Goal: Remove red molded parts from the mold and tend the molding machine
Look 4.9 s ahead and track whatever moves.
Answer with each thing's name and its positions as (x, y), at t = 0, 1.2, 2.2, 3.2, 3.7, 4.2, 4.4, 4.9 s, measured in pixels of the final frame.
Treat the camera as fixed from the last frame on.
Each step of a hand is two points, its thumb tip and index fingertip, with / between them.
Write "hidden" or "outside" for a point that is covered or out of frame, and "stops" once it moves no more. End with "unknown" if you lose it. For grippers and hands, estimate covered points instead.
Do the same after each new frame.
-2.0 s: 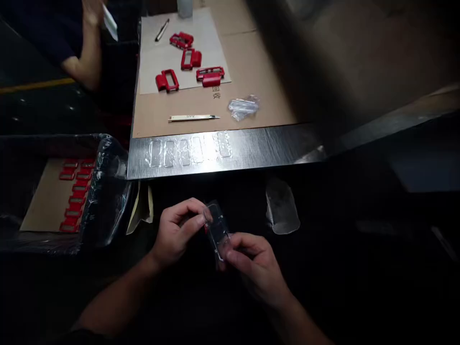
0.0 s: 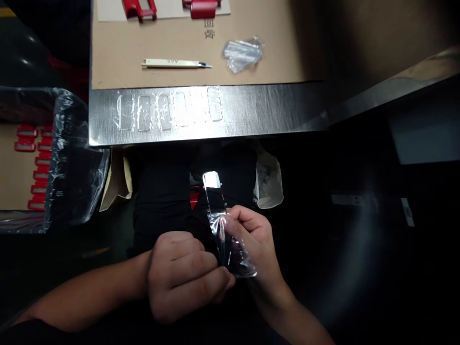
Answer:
clear plastic lens with film: (215, 196) (221, 183) (277, 181) hidden hidden hidden hidden hidden
clear plastic lens with film: (215, 103) (215, 103) (215, 103) (215, 103) (240, 128) (229, 181) (216, 196) (209, 205)
left hand: (227, 276)/(226, 277) (197, 209)/(198, 215) (108, 176)/(103, 170) (211, 161)/(216, 127) (204, 154)/(211, 123) (216, 172)/(221, 171) (202, 180)/(207, 182) (210, 203)/(208, 211)
right hand: (220, 214)/(227, 234) (226, 202)/(222, 213) (276, 177)/(284, 174) (235, 134)/(229, 144) (249, 138)/(244, 148) (235, 204)/(228, 214) (220, 220)/(215, 227) (213, 227)/(208, 236)

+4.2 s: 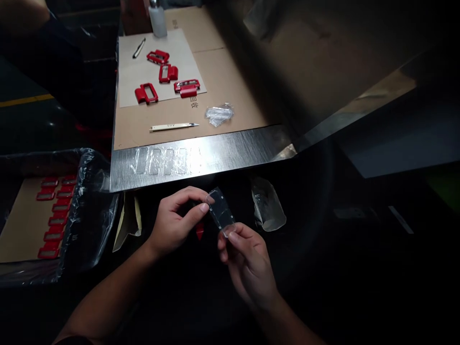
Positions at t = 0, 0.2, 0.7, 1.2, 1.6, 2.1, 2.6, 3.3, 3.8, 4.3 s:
clear plastic lens with film: (221, 211) (213, 224) (210, 234) (205, 227) (213, 227) (216, 227) (215, 227) (217, 223) (215, 224) (219, 216)
left hand: (209, 205)/(213, 204) (200, 213)/(203, 214) (211, 231)/(211, 239) (192, 213)/(190, 216) (228, 289)/(226, 294) (228, 293)/(228, 292) (227, 290)/(226, 289) (225, 288)/(225, 288) (224, 281)/(224, 281) (217, 262)/(220, 257)
right hand: (228, 230)/(225, 239) (218, 246)/(216, 253) (213, 252)/(210, 261) (209, 246)/(211, 257) (218, 239)/(226, 257) (224, 243)/(232, 262) (223, 243)/(230, 260) (221, 244)/(220, 252) (221, 240)/(217, 242) (220, 227)/(218, 234)

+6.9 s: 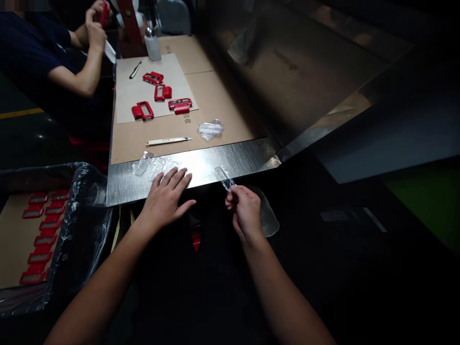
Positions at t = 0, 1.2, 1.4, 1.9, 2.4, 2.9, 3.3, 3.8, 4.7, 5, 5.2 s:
clear plastic lens with film: (225, 179) (207, 230) (206, 231) (206, 230) (205, 230) (219, 232) (221, 236) (220, 233) (223, 233) (219, 237) (211, 244)
left hand: (193, 199)/(192, 174) (199, 231)/(198, 233) (199, 230)/(199, 234) (192, 220)/(190, 226) (195, 224)/(194, 227) (229, 300)/(229, 297) (215, 279)/(215, 277) (226, 275)/(221, 273) (217, 309)/(226, 249) (219, 325)/(226, 252) (221, 325)/(228, 247)
right hand: (231, 185)/(230, 194) (218, 245)/(216, 259) (217, 248)/(216, 262) (213, 247)/(214, 258) (210, 247)/(212, 259) (226, 249)/(230, 266) (229, 253)/(232, 270) (227, 252)/(229, 267) (228, 256)/(227, 267) (226, 258)/(227, 273) (220, 262)/(222, 276)

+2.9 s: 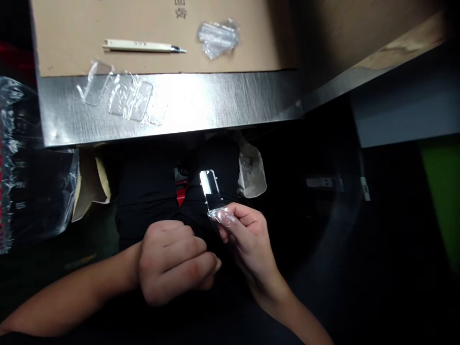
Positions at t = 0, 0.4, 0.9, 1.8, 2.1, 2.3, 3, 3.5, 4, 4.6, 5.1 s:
clear plastic lens with film: (211, 191) (212, 196) (213, 192) (217, 193) (210, 197) (198, 205) (194, 209) (193, 212) (195, 209) (193, 208) (194, 213)
left hand: (214, 263)/(214, 261) (200, 240)/(200, 240) (212, 235)/(206, 232) (199, 278)/(217, 211) (199, 291)/(216, 212) (201, 289)/(219, 208) (148, 186)/(108, 142) (183, 223)/(201, 207) (159, 194)/(154, 161) (169, 193)/(175, 197) (175, 193)/(175, 204)
right hand: (216, 210)/(219, 227) (220, 215)/(220, 232) (218, 215)/(217, 229) (219, 220)/(216, 231) (216, 221)/(215, 236) (208, 225)/(208, 239) (206, 225)/(213, 245) (206, 226)/(213, 244) (209, 223)/(210, 240) (209, 226)/(208, 238) (208, 230)/(205, 243)

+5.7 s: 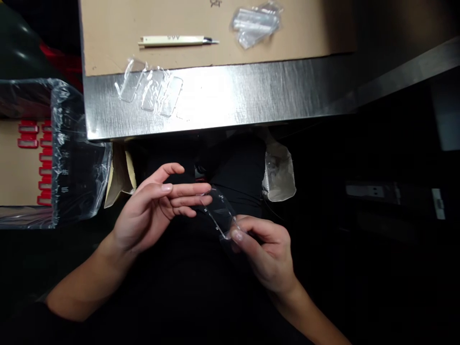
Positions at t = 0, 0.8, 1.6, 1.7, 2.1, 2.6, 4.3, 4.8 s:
clear plastic lens with film: (219, 212) (218, 212) (225, 194) (222, 194) (216, 194) (215, 211) hidden hidden
left hand: (177, 182)/(183, 170) (166, 199)/(194, 158) (232, 219)/(233, 204) (228, 213)/(232, 205) (229, 211)/(229, 212) (194, 172)/(197, 169) unknown
right hand: (232, 230)/(232, 246) (228, 226)/(230, 242) (231, 213)/(226, 227) (229, 214)/(224, 227) (223, 220)/(223, 233) (225, 227)/(227, 244) (223, 85)/(220, 65) (211, 127)/(204, 118)

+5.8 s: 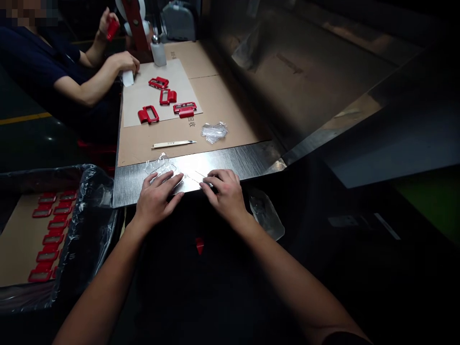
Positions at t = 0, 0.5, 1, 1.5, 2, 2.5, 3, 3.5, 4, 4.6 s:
clear plastic lens with film: (196, 178) (199, 186) (229, 179) (210, 225) (207, 232) (206, 233) (214, 227) (217, 229) (211, 232) (208, 236)
left hand: (181, 192)/(184, 176) (181, 194)/(181, 172) (181, 189)/(183, 175) (205, 222)/(207, 225) (214, 240)/(214, 247) (195, 220)/(192, 222) (234, 293)/(235, 288) (229, 294)/(232, 291) (201, 237)/(197, 236) (216, 252)/(187, 215)
right hand: (202, 185)/(203, 183) (206, 189)/(207, 199) (233, 188)/(232, 197) (221, 240)/(218, 251) (217, 251)/(215, 260) (217, 249)/(216, 260) (221, 243)/(223, 258) (223, 245)/(224, 260) (219, 251)/(223, 267) (217, 257)/(217, 268)

